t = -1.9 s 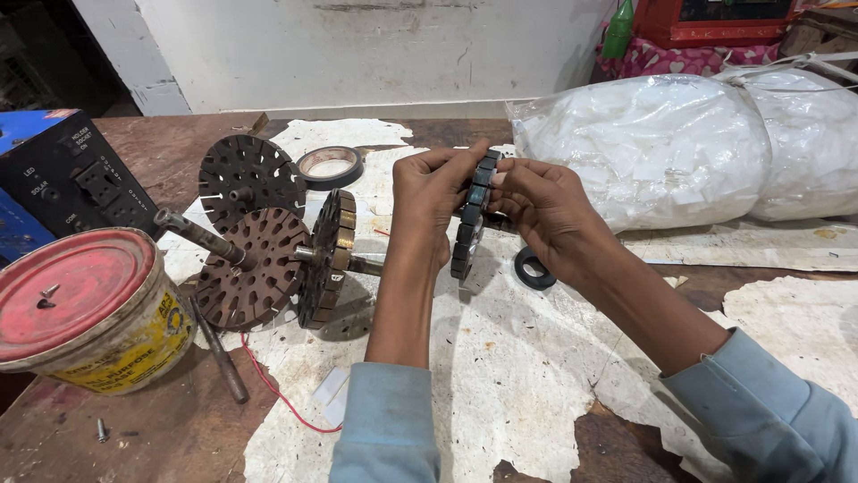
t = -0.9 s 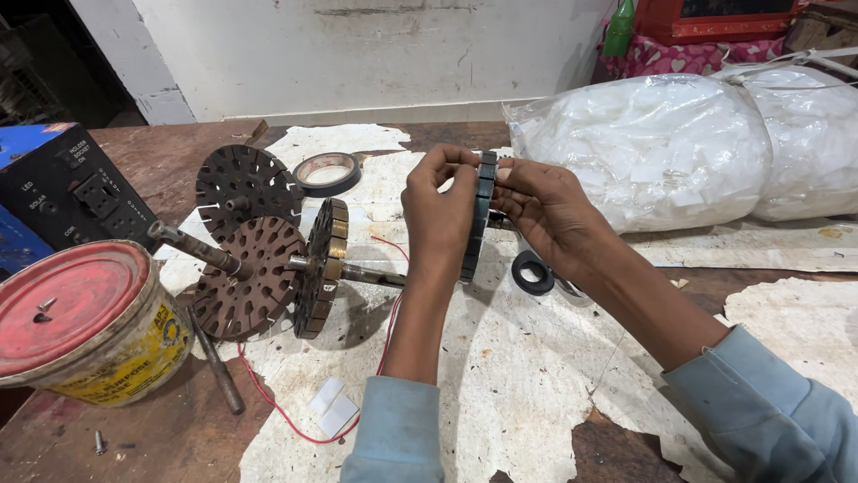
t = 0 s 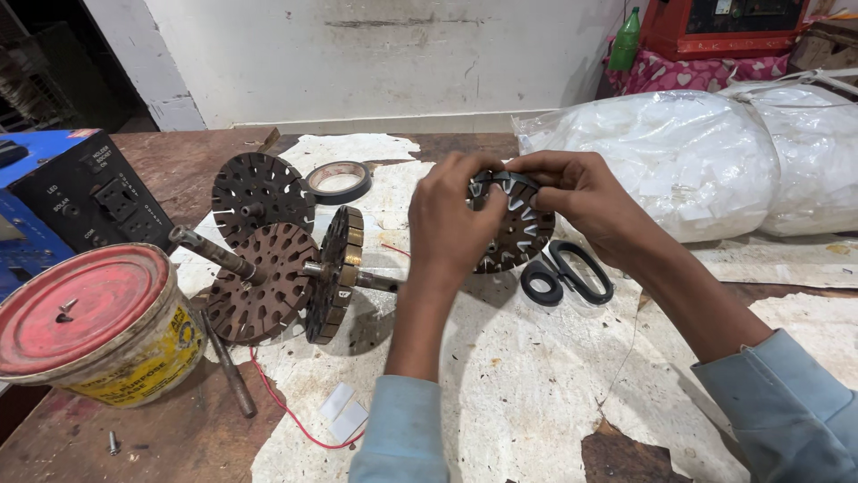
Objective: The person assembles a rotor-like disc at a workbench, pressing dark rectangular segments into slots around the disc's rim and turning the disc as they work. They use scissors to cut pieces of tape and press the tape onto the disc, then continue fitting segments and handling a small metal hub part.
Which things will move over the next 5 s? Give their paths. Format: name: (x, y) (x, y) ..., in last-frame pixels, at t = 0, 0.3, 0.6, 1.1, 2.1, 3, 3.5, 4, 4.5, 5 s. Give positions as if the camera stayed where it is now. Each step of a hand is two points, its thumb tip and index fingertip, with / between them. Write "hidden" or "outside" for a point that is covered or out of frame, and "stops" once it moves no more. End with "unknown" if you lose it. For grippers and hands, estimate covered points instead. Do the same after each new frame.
slotted metal rotor disc with white inserts: (507, 223) (491, 227) (489, 228) (487, 226) stops
right hand: (534, 203)/(508, 173) (516, 191)/(499, 175) (516, 181)/(496, 170) (511, 180)/(494, 168) (509, 181)/(498, 164) (509, 177)/(500, 166) (511, 174)/(503, 164) (511, 168)/(508, 173) (513, 175)/(515, 180) (508, 176)/(510, 181)

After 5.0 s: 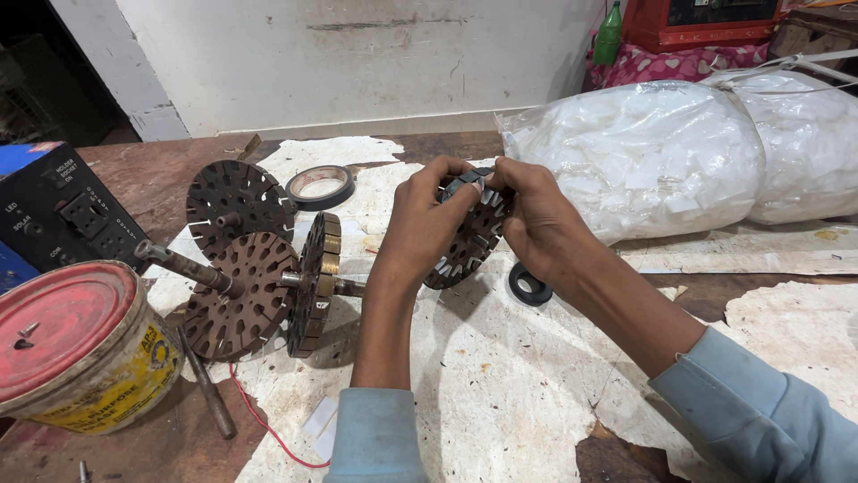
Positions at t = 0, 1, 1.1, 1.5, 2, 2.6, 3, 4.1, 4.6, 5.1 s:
left hand: (474, 192)/(474, 182) (427, 165)/(442, 176) (424, 168)/(441, 179) (428, 167)/(450, 180) (437, 168)/(451, 192) (435, 174)/(452, 177) (439, 175)/(453, 180) (466, 156)/(455, 183) (457, 156)/(463, 185) (481, 179)/(455, 189)
right hand: (494, 174)/(495, 179) (471, 211)/(475, 172) (468, 209)/(471, 173) (465, 194)/(472, 179) (471, 190)/(472, 171) (467, 191)/(470, 171) (465, 192)/(468, 172) (484, 191)/(475, 182) (481, 186)/(477, 178) (478, 186)/(473, 176)

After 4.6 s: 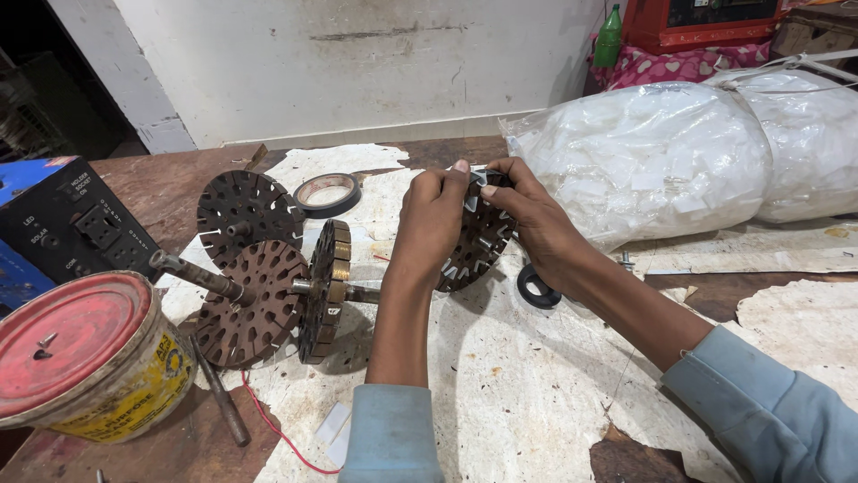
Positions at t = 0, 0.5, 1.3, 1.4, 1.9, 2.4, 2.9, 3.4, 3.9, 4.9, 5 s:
slotted metal rotor disc with white inserts: (476, 232) (473, 232) (451, 223) (452, 218) (421, 202) (404, 218) (397, 220) (405, 219) (411, 217) stops
black-handled scissors: (542, 278) (542, 278) (535, 252) (538, 229) (533, 170) (529, 221) (536, 244) (546, 239) (541, 240) (533, 246) (532, 246)
left hand: (462, 161)/(468, 189) (487, 184)/(461, 194) (419, 180)/(401, 176) (426, 186)/(412, 187) (419, 185)/(411, 173) (412, 201)/(421, 163) (452, 198)/(421, 166) (453, 199)/(432, 169) (465, 201)/(447, 171) (461, 192)/(449, 174) (457, 187)/(448, 170)
right hand: (486, 190)/(482, 182) (483, 190)/(477, 181) (535, 253)/(545, 247) (546, 219)/(543, 229) (542, 157)/(519, 179) (521, 187)/(512, 229) (510, 230)/(530, 273) (534, 226)/(540, 264) (527, 225)/(544, 264) (520, 232)/(548, 270) (517, 235)/(547, 270)

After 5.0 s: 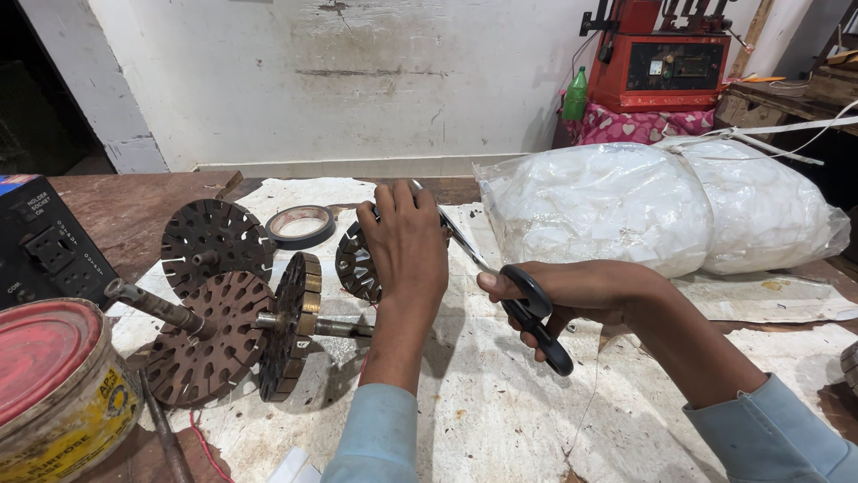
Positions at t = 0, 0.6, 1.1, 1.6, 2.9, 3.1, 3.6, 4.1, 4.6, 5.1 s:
slotted metal rotor disc with white inserts: (387, 252) (383, 252) (384, 252) (387, 253) (385, 251) (388, 249) (387, 251) (377, 251) (392, 252) (456, 273)
black-handled scissors: (499, 287) (496, 290) (493, 291) (493, 279) (499, 287) (498, 289) (494, 286) (491, 281) (512, 318) (512, 318)
left hand: (431, 225)/(423, 208) (418, 218)/(419, 209) (414, 219)/(415, 211) (446, 236)/(422, 216) (437, 234)/(417, 210) (433, 230)/(422, 217) (421, 226)/(423, 212) (431, 234)/(399, 209) (449, 230)/(426, 228) (481, 209)/(464, 220)
right hand: (485, 275)/(514, 310) (479, 300)/(491, 313) (479, 306)/(490, 316) (486, 259)/(483, 298) (479, 275)/(505, 312) (468, 280)/(498, 316) (461, 289)/(502, 314) (463, 289)/(493, 304) (480, 265)/(486, 240) (485, 238)/(475, 257)

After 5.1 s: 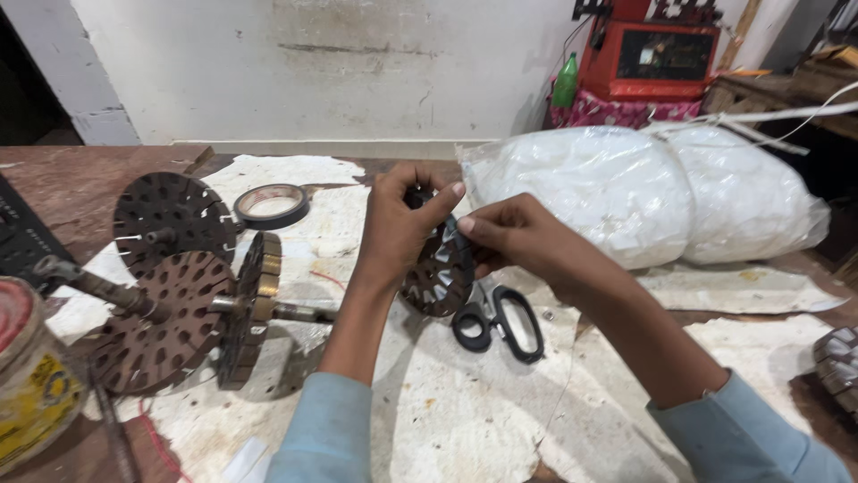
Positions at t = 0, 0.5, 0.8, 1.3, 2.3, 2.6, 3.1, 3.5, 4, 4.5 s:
slotted metal rotor disc with white inserts: (436, 258) (413, 245) (429, 242) (422, 241) (413, 242) stops
left hand: (463, 192)/(445, 203) (414, 183)/(422, 198) (421, 208)/(440, 190) (419, 201)/(425, 186) (406, 200)/(424, 183) (403, 202)/(424, 186) stops
right hand: (466, 223)/(455, 242) (434, 220)/(431, 234) (453, 215)/(448, 188) (447, 211)/(429, 179) (431, 200)/(413, 179) (428, 206)/(414, 178) (433, 203)/(415, 179) (429, 210)/(415, 180) (428, 210)/(416, 177) (428, 221)/(417, 176)

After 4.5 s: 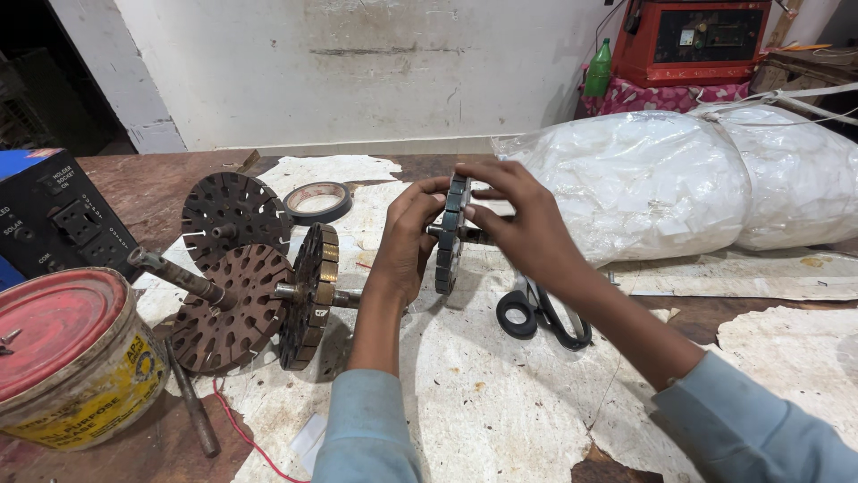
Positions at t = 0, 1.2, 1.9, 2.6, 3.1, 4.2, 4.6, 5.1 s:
slotted metal rotor disc with white inserts: (450, 233) (468, 240) stops
left hand: (439, 195)/(454, 183) (450, 189)/(455, 181) (441, 173)/(453, 158) (463, 186)/(463, 179) (464, 178)/(465, 174) (459, 176)/(448, 178) (451, 175)/(442, 177) (439, 171)/(449, 168)
right hand: (466, 214)/(454, 170) (475, 205)/(481, 205) (489, 197)/(472, 181) (483, 198)/(487, 190) (485, 190)/(474, 172) (481, 204)/(478, 192) (478, 204)/(481, 184) (486, 200)/(482, 191)

